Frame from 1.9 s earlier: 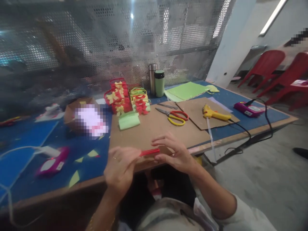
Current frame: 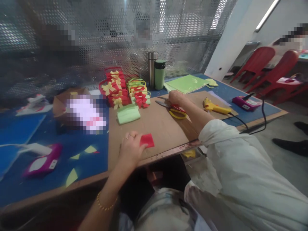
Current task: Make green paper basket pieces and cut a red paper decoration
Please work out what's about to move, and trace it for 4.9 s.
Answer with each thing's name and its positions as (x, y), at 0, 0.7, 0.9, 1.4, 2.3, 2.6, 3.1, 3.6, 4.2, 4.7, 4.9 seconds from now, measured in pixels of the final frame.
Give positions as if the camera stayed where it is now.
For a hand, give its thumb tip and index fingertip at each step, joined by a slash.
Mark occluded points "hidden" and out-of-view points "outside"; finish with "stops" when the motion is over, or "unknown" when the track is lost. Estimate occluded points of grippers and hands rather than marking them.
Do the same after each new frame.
red paper square: (146, 141) (146, 141) (146, 140) (148, 143) (150, 149) (151, 147) (154, 146) (153, 149) stops
metal knife blade: (162, 98) (165, 96) (169, 87) (169, 141) (166, 157) (169, 154) (171, 149) (172, 155) (171, 154) (170, 155) (170, 157)
left hand: (143, 143)/(143, 137) (143, 142)/(146, 133) (144, 142)/(146, 133) (146, 145)/(149, 133) (143, 153)/(149, 149) (147, 151)/(150, 147) (145, 149)/(151, 148) (145, 149)/(153, 148) stops
right hand: (166, 101)/(168, 98) (167, 102)/(171, 97) (167, 96)/(169, 95) (174, 145)/(170, 142) (166, 158)/(162, 161) (172, 155)/(165, 153) (172, 150)/(166, 150) (173, 157)/(165, 156) (175, 160)/(165, 157) stops

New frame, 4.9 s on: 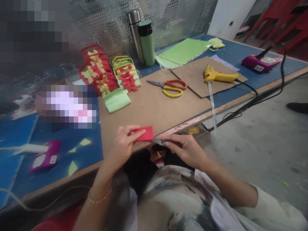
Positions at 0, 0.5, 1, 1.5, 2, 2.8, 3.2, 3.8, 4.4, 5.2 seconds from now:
metal knife blade: (158, 141) (158, 141) (156, 142) (155, 143) (153, 144) (157, 145) (157, 147) (155, 147) (162, 145) (169, 68)
left hand: (134, 136)/(146, 133) (135, 137)/(145, 133) (134, 135)/(143, 133) (134, 136)/(144, 133) (132, 135)/(144, 133) (137, 139)/(148, 135) (137, 138)/(149, 136) (139, 138)/(148, 136) (137, 139)/(148, 136) (142, 139)/(143, 131)
right hand: (166, 143)/(156, 142) (162, 142)/(154, 141) (161, 142)/(154, 141) (162, 143)/(154, 142) (160, 146)/(154, 144) (163, 143)/(164, 146) (164, 144)/(165, 148) (161, 145)/(163, 148) (175, 145)/(176, 150) (173, 73)/(175, 75)

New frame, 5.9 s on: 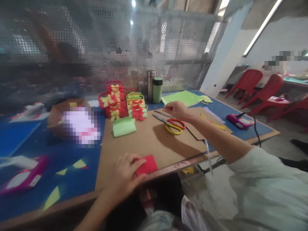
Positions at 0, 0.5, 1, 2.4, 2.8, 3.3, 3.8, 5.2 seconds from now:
red paper square: (146, 166) (149, 165) (149, 166) (157, 166) (153, 156) (151, 155) (148, 153) (125, 149)
red and yellow scissors: (171, 124) (171, 124) (171, 124) (171, 124) (171, 124) (171, 124) (171, 124) (163, 181)
left hand: (143, 172)/(145, 162) (145, 172)/(146, 162) (146, 172)/(147, 161) (96, 166)/(95, 159) (100, 160)/(99, 152) (150, 153)/(150, 156) (149, 155)/(148, 152) (128, 150)/(126, 149)

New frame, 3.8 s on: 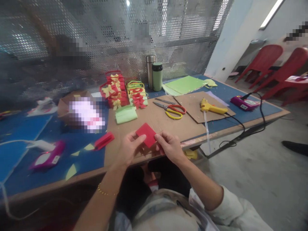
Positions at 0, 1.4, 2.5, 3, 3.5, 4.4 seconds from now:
red paper square: (147, 135) (123, 131) (135, 132) (138, 131) (147, 131) (154, 144)
red and yellow scissors: (171, 110) (159, 156) (160, 160) (162, 158) (166, 154) (180, 141)
left hand: (147, 136)/(147, 135) (126, 130)/(125, 131) (140, 131)/(139, 134) (143, 130)/(142, 133) (151, 131)/(149, 135) (157, 145)/(153, 147)
right hand: (154, 134)/(157, 144) (150, 161)/(147, 149) (149, 165)/(149, 162) (152, 161)/(152, 161) (157, 156)/(153, 155) (171, 136)/(164, 137)

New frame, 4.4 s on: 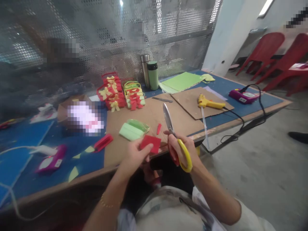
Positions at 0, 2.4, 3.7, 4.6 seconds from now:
red paper square: (151, 144) (121, 149) stops
red and yellow scissors: (175, 139) (261, 140) (181, 128) (191, 141)
folded green paper pieces: (133, 130) (127, 111) (120, 112) (120, 112)
left hand: (154, 144)/(150, 146) (121, 114)/(123, 110) (128, 156)/(130, 160) (136, 198)/(135, 204)
right hand: (166, 135)/(160, 136) (234, 130)/(220, 125) (178, 128)/(175, 118) (192, 138)/(175, 131)

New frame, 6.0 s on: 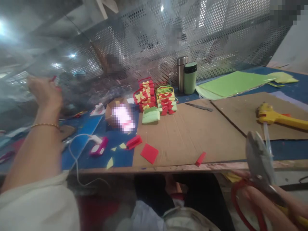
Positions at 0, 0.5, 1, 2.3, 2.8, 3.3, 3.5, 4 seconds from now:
red paper square: (149, 153) (149, 153) (152, 152) (152, 154) (152, 154) (155, 154) (162, 159) (172, 139)
red and yellow scissors: hidden (250, 178) (257, 162) hidden hidden (221, 155) (211, 152) (207, 144)

